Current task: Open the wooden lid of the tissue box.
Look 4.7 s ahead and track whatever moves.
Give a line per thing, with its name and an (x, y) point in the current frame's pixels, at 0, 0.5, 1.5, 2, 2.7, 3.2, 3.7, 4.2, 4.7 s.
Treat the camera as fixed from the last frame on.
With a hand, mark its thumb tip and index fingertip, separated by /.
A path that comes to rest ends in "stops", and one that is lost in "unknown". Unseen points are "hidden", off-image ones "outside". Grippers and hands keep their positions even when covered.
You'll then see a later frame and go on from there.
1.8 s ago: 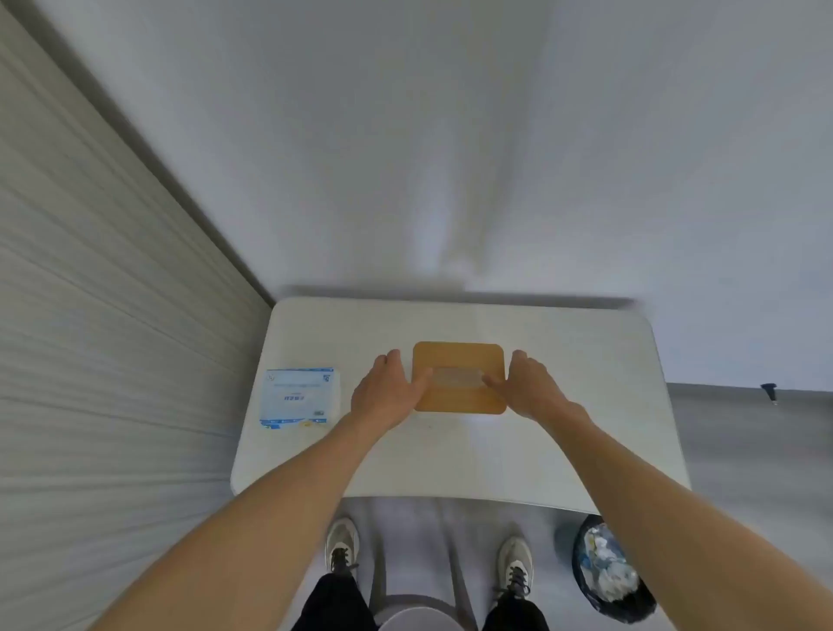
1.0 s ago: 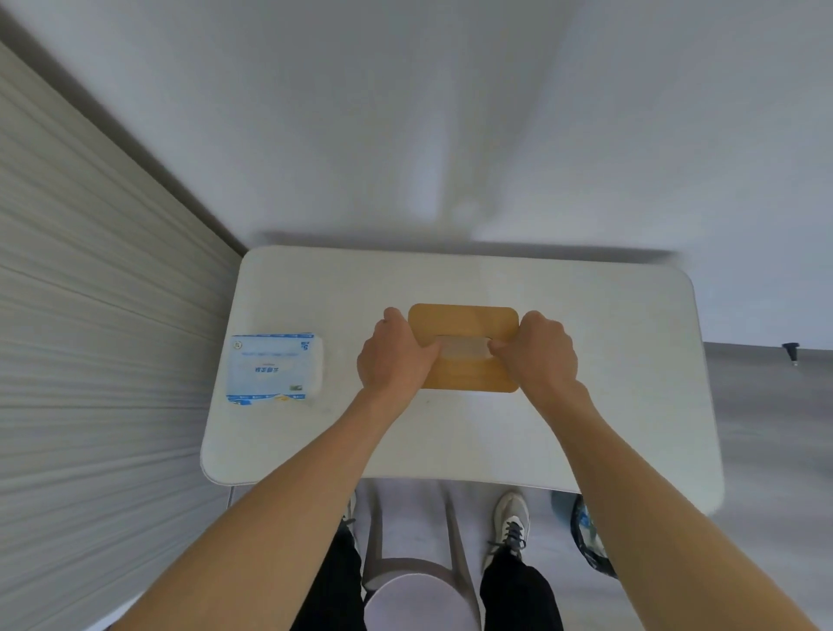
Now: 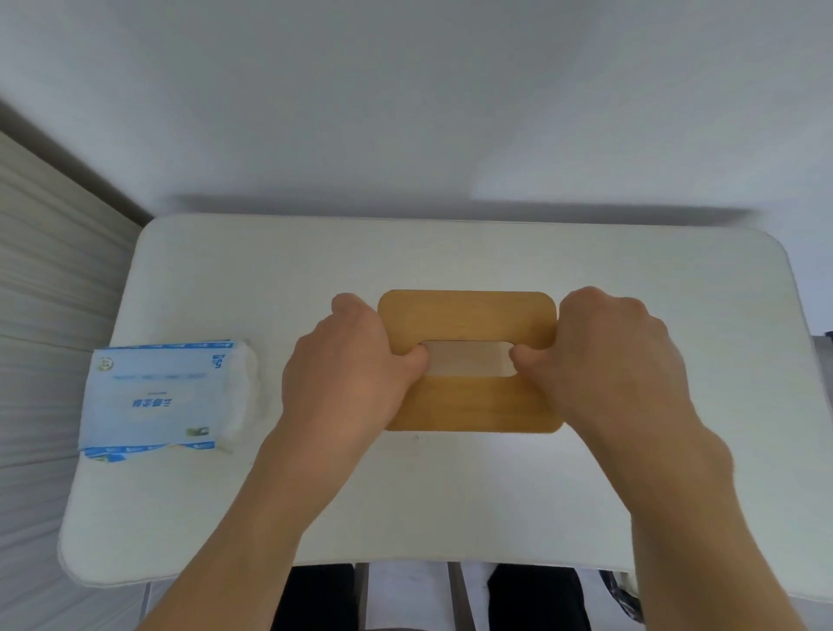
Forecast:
wooden tissue box lid: (469, 360) (465, 367) (410, 420) (523, 484) (703, 509) (649, 444) (617, 435) (597, 419) (588, 412)
left hand: (421, 338)/(367, 337) (411, 344)/(370, 356) (338, 369)/(313, 359) (475, 424)/(369, 410) (669, 563)/(584, 406) (623, 492)/(579, 395) (614, 494)/(562, 388) (602, 471)/(509, 385) (579, 437)/(500, 393)
right hand: (527, 347)/(567, 352) (527, 358)/(557, 363) (485, 392)/(504, 414) (629, 429)/(701, 438) (644, 594)/(742, 430) (621, 491)/(706, 404) (596, 473)/(687, 389) (579, 464)/(664, 380) (579, 459)/(657, 378)

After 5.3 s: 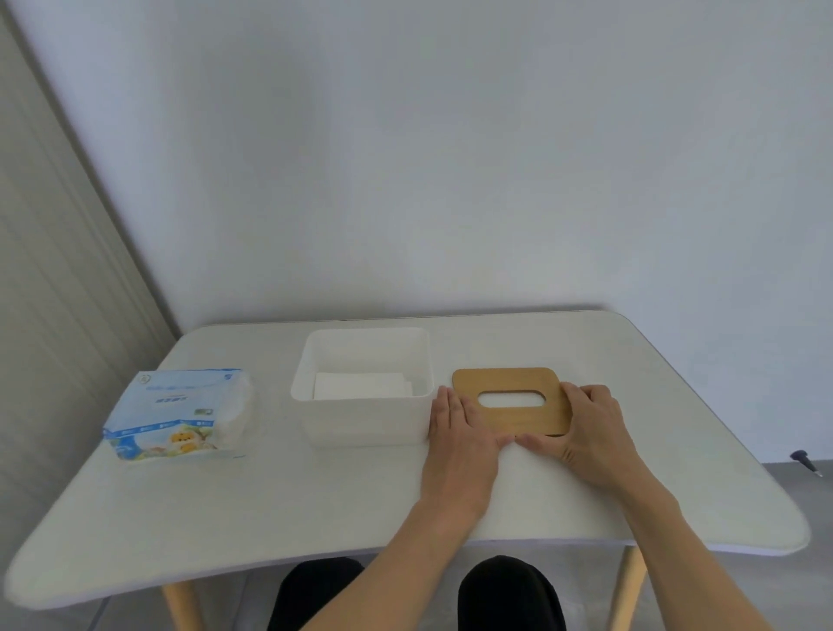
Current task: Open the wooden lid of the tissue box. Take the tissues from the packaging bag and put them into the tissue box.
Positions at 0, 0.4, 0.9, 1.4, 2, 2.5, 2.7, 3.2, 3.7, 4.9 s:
wooden tissue box lid: (512, 401) (506, 400) (491, 399) (382, 398) stops
blue plastic tissue pack: (180, 412) (180, 412) (180, 412) (180, 412) (180, 412) (180, 412) (180, 412) (150, 411) (144, 408) (109, 404)
left hand: (506, 435)/(458, 423) (505, 419)/(462, 430) (516, 453)/(447, 380) (418, 350)/(403, 303) (174, 344)/(172, 322) (146, 374)/(129, 359) (130, 378)/(122, 370) (112, 401)/(109, 426) (117, 400)/(119, 430) (108, 401)/(123, 430)
right hand: (517, 436)/(559, 393) (517, 439)/(560, 392) (508, 439)/(565, 394) (452, 356)/(462, 334) (255, 367)/(245, 359) (270, 425)/(252, 418) (270, 423)/(251, 426) (235, 394)/(240, 416) (219, 395)/(236, 398) (241, 384)/(242, 376)

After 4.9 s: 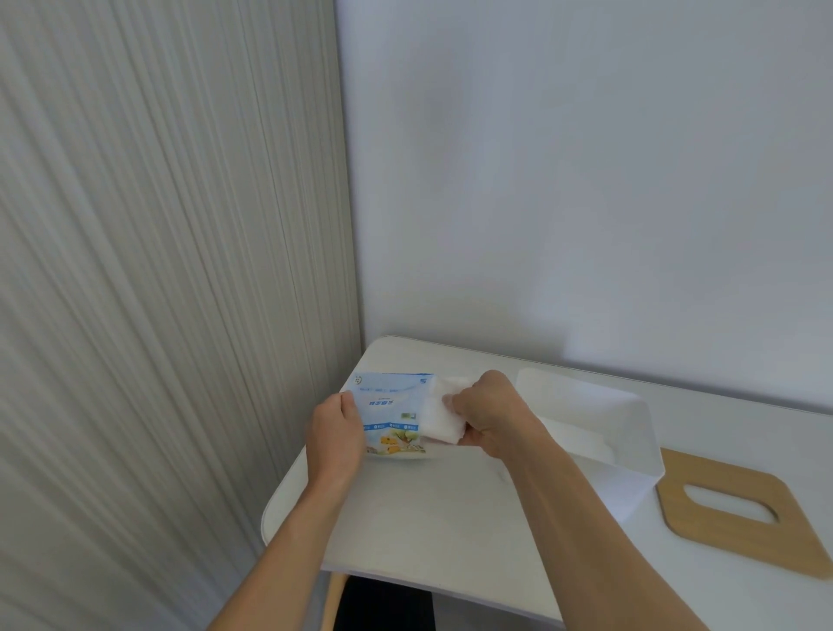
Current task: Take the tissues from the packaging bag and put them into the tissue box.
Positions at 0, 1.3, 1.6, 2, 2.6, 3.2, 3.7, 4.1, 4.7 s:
blue plastic tissue pack: (389, 412) (408, 424) stops
stack of white tissues: (444, 409) (533, 384) (541, 366) (562, 377) (595, 384) (590, 413) (586, 423) (596, 433) (619, 448)
left hand: (341, 395)/(351, 424) (353, 392)/(332, 389) (423, 319)/(439, 346) (510, 319)/(526, 358) (534, 357)/(544, 367) (547, 382)/(518, 358) (548, 402)/(527, 372) (560, 414)/(538, 386) (581, 424)/(558, 397)
right hand: (452, 410)/(455, 402) (570, 375)/(559, 383) (571, 354)/(557, 353) (582, 352)/(567, 359) (631, 364)/(642, 396) (621, 394)/(637, 389) (615, 413)/(629, 406) (628, 426)/(639, 414) (650, 441)/(661, 424)

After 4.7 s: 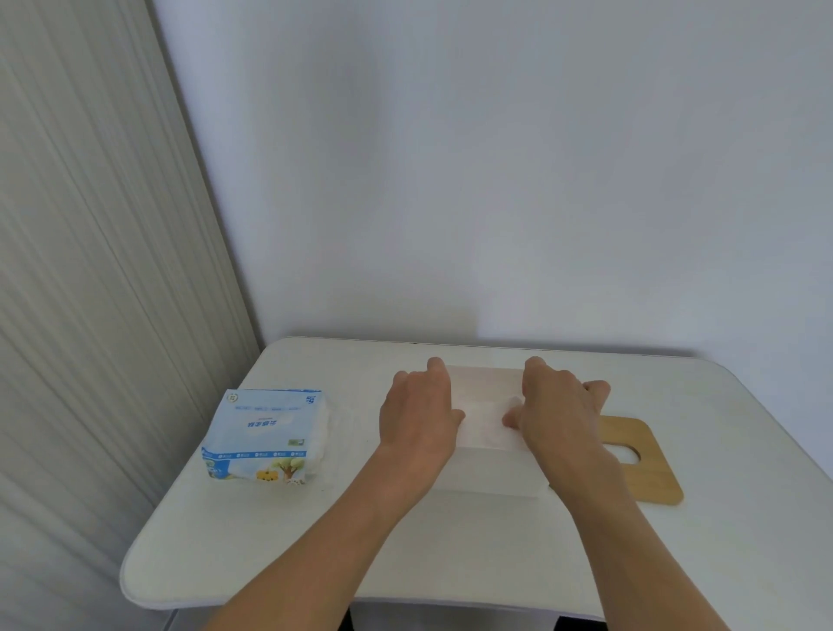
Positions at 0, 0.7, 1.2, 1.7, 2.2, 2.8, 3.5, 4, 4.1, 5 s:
blue plastic tissue pack: (265, 433) (265, 433) (265, 433) (265, 433) (265, 433) (265, 433) (229, 442) (236, 439) (234, 439) (247, 438)
stack of white tissues: (484, 423) (463, 428) stops
left hand: (461, 403)/(438, 379) (449, 369)/(440, 374) (393, 351)/(388, 343) (303, 362)/(291, 342) (252, 394)/(237, 371) (235, 416)/(216, 395) (208, 431)/(237, 428) stops
right hand: (527, 408)/(533, 390) (503, 378)/(512, 373) (446, 360)/(450, 349) (383, 370)/(381, 380) (386, 417)/(379, 410) (367, 429)/(350, 425) (333, 428)/(337, 433) (315, 433)/(305, 434) (313, 435)/(300, 438) (304, 444)/(304, 435)

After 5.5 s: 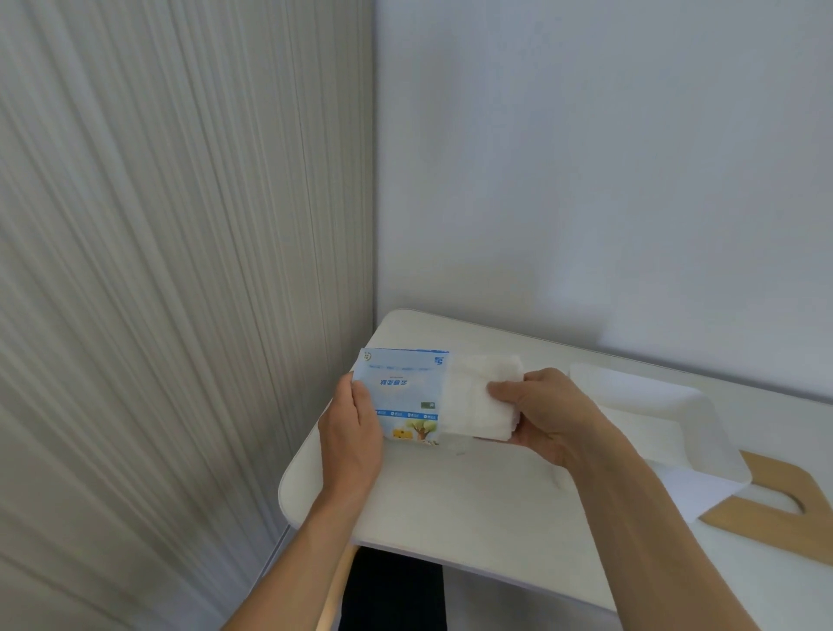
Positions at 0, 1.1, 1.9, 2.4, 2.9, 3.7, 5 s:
stack of white tissues: (479, 396) (572, 378) (626, 384) (713, 371) (700, 392) (692, 421) (668, 431)
left hand: (355, 382)/(375, 388) (396, 349)/(400, 336) (519, 324)/(539, 349) (615, 340)/(605, 355) (614, 368)/(584, 365) (614, 386)/(584, 336) (621, 419)/(574, 395)
right hand: (488, 400)/(488, 399) (580, 362)/(557, 366) (618, 342)/(586, 366) (697, 351)/(692, 377) (696, 392)/(707, 411) (702, 401)/(701, 395) (645, 432)/(658, 425)

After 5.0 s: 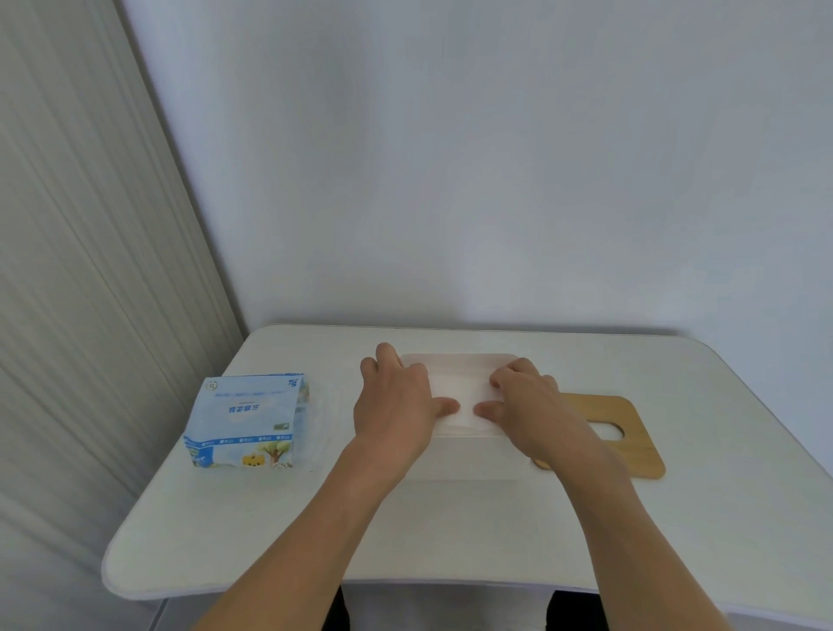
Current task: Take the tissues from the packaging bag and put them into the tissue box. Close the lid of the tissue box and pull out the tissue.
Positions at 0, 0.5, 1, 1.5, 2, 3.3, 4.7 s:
wooden tissue box lid: (605, 433) (605, 433) (605, 433) (605, 433) (605, 433) (588, 431) (593, 433)
stack of white tissues: (465, 401) (450, 406) (453, 404) (491, 415) stops
left hand: (454, 394)/(418, 380) (451, 436)/(405, 387) (461, 432)/(417, 374) (533, 391)/(463, 318) (616, 462)/(545, 309) (589, 422)/(522, 391) (605, 436)/(522, 395)
right hand: (478, 401)/(495, 390) (454, 438)/(484, 397) (456, 417)/(482, 383) (539, 357)/(558, 325) (602, 419)/(613, 337) (624, 423)/(648, 426) (630, 435)/(658, 426)

